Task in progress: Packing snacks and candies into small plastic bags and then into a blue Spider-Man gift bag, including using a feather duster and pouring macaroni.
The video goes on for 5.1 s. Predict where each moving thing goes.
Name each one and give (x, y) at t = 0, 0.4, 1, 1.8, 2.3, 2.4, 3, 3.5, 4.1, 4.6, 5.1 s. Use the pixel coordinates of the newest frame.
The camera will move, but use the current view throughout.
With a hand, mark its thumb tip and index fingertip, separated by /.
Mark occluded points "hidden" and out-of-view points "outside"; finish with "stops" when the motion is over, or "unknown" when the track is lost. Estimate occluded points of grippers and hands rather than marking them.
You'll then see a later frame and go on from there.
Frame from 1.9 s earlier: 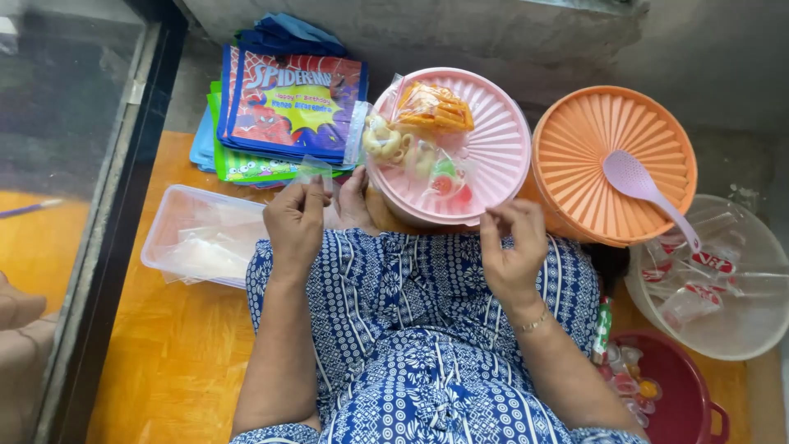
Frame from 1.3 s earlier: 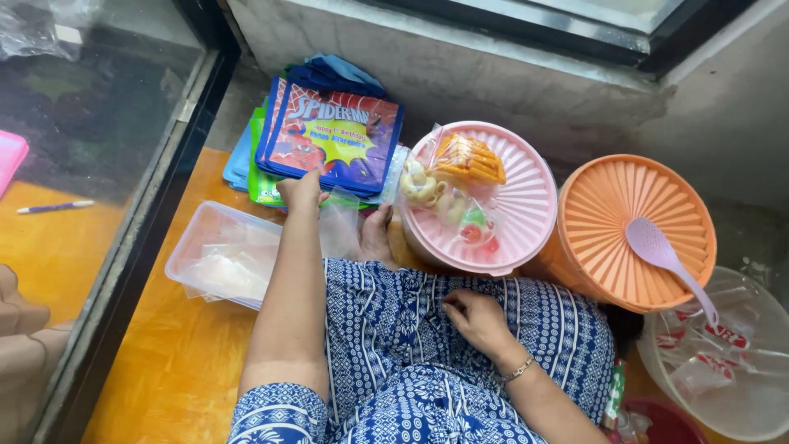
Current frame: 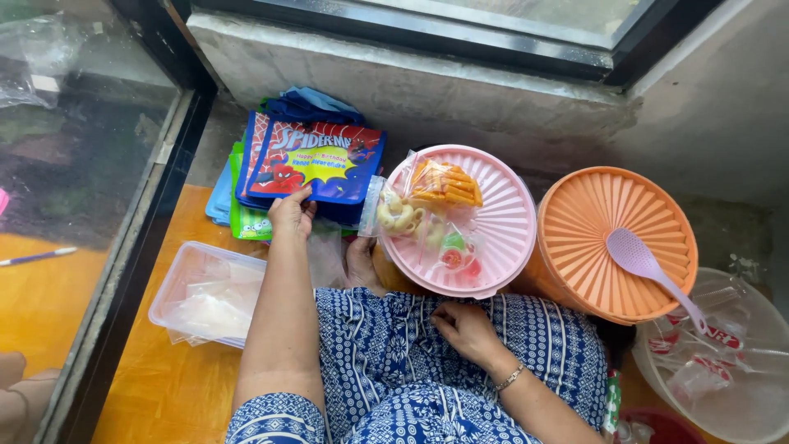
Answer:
blue Spider-Man gift bag: (311, 160) (294, 180) (337, 366) outside outside outside outside outside outside outside outside
left hand: (312, 188)/(292, 192) (276, 184)/(258, 183) (237, 394)/(211, 352) outside/(506, 378) (511, 441)/(504, 370) (471, 421)/(453, 331) (462, 438)/(477, 419) outside outside outside outside
right hand: (437, 320)/(434, 318) (439, 320)/(436, 317) (489, 364)/(436, 341) outside outside outside outside outside outside/(464, 436) outside outside

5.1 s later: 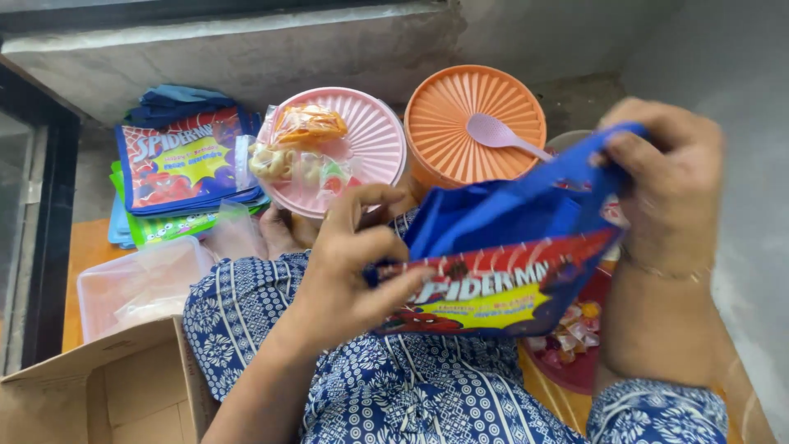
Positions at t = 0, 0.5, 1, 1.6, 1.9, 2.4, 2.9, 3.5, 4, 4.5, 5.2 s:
blue Spider-Man gift bag: (493, 265) (454, 256) (456, 261) (454, 259) (401, 253) (387, 221) (461, 116) (462, 147) (451, 26) (431, 117) (424, 121)
lilac plastic spoon: (508, 137) (512, 133) (634, 223) (588, 237) (588, 241) (576, 234) stops
feather duster: (521, 206) (521, 206) (521, 206) (521, 206) (521, 206) (524, 209) (710, 67) (583, 127) (635, 129) (493, 105) (474, 109)
left hand: (427, 277)/(403, 273) (426, 248)/(396, 225) (415, 268)/(415, 269) (416, 272)/(410, 237) (369, 280)/(363, 232) (370, 195)/(350, 124) (414, 137)/(392, 110) (413, 159)/(397, 140) (454, 50)/(458, 10) (444, 180)/(452, 148) (429, 193)/(448, 164)
right hand: (615, 145)/(609, 145) (535, 153)/(547, 157) (672, 257)/(660, 243) (602, 246)/(608, 251) (607, 251)/(619, 233) (514, 236)/(522, 237) (616, 235)/(611, 220) (613, 257)/(620, 233) (645, 259)/(657, 249) (569, 254)/(567, 218) (545, 196)/(547, 183)

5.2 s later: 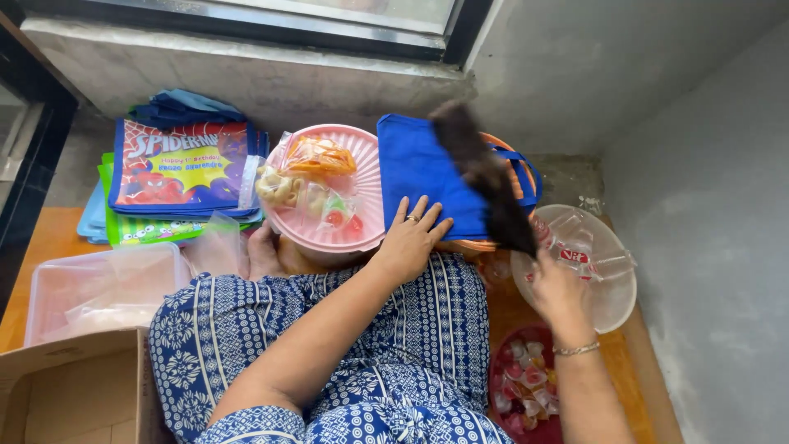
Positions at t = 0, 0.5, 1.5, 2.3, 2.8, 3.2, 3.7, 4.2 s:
blue Spider-Man gift bag: (432, 176) (428, 178) (429, 155) (437, 183) (434, 182) (440, 185) (440, 181) (506, 143)
feather duster: (487, 183) (481, 195) (449, 198) (519, 144) (493, 160) (538, 169) (553, 166) (660, 149)
left hand: (425, 245)/(447, 220) (425, 245)/(444, 221) (471, 240)/(462, 226) (475, 262)/(476, 213) (478, 239)/(474, 213) (459, 233)/(466, 214) (473, 244)/(470, 219) (479, 162)/(491, 156)
right hand: (534, 267)/(536, 254) (535, 282)/(537, 263) (539, 284)/(532, 260) (560, 238)/(562, 222) (544, 259)/(544, 239) (567, 268)/(572, 253) (580, 270)/(586, 256) (623, 300)/(625, 287)

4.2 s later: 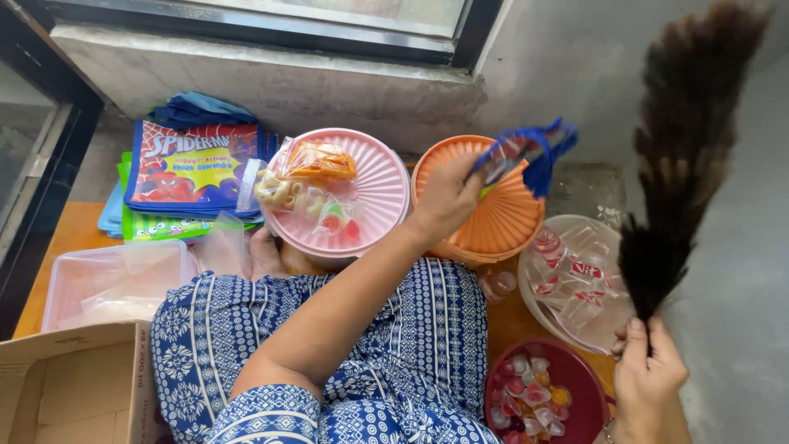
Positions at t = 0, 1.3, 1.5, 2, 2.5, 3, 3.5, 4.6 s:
blue Spider-Man gift bag: (512, 154) (442, 199) (440, 195) (454, 194) (446, 206) (438, 209) (485, 176) (455, 226)
feather duster: (681, 166) (503, 196) (456, 194) (564, 197) (479, 211) (476, 214) (455, 208) (700, 215)
left hand: (483, 173)/(496, 167) (402, 185)/(380, 163) (393, 174)/(374, 134) (401, 175)/(392, 161) (413, 165)/(407, 143) (422, 172)/(409, 157) (450, 163)/(454, 156) (476, 277)/(474, 266)
right hand: (636, 325)/(639, 311) (535, 325)/(541, 288) (492, 323)/(495, 282) (549, 313)/(561, 281) (500, 330)/(503, 295) (497, 331)/(501, 295) (485, 340)/(488, 305) (726, 399)/(729, 382)

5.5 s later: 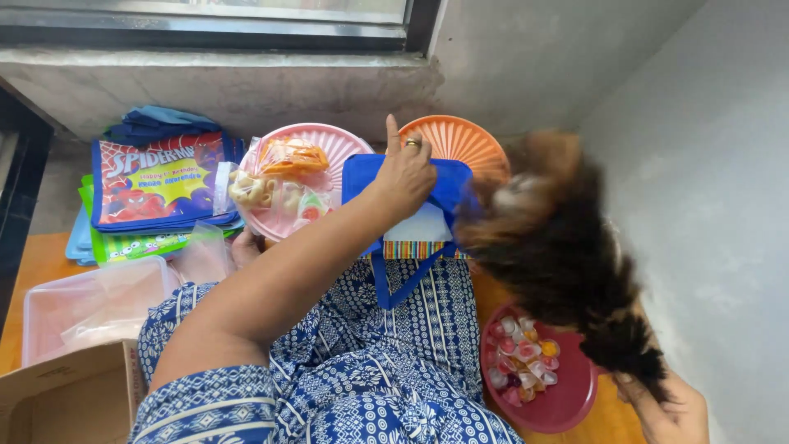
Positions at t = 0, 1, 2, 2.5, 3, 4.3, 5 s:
blue Spider-Man gift bag: (413, 207) (512, 147) (602, 148) (268, 268) (85, 334) (281, 293) (234, 300)
feather duster: (561, 259) (535, 290) (567, 302) (574, 264) (478, 254) (395, 242) (395, 242)
left hand: (423, 177)/(420, 167) (557, 237)/(557, 232) (459, 146)/(456, 95) unknown
right hand: (626, 382)/(621, 365) (518, 284)/(524, 260) (554, 304)/(552, 271) (643, 365)/(637, 346) (471, 290)/(470, 275) (368, 256)/(361, 249) (254, 414)/(243, 355)

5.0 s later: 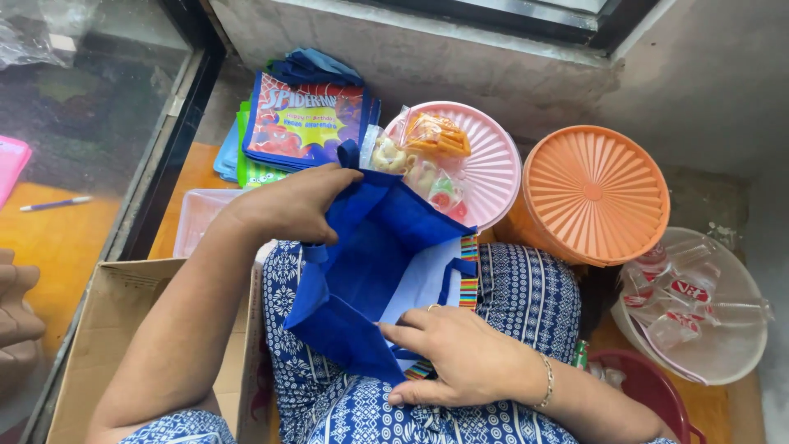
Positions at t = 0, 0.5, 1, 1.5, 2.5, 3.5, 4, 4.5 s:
blue Spider-Man gift bag: (382, 271) (365, 274) (361, 274) (359, 276) (361, 288) stops
clear bag of orange snack sticks: (436, 134) (434, 131) (454, 113) (488, 162) (369, 228) (369, 247) stops
clear bag of red and green jelly candies: (446, 196) (446, 196) (446, 196) (446, 196) (446, 196) (446, 196) (446, 185) (479, 183)
left hand: (327, 240)/(354, 176) (303, 291)/(324, 188) (296, 294)/(320, 192) (298, 293)/(321, 189) (333, 250)/(339, 215) (303, 269)/(325, 210) (306, 275)/(326, 215) (306, 282)/(327, 212)
right hand: (391, 399)/(381, 330) (448, 162)/(451, 140) (458, 139)/(456, 109) (505, 199)/(473, 161) (368, 245)/(368, 214) (435, 177)/(431, 168) (437, 203)/(451, 169) (452, 204)/(465, 180)

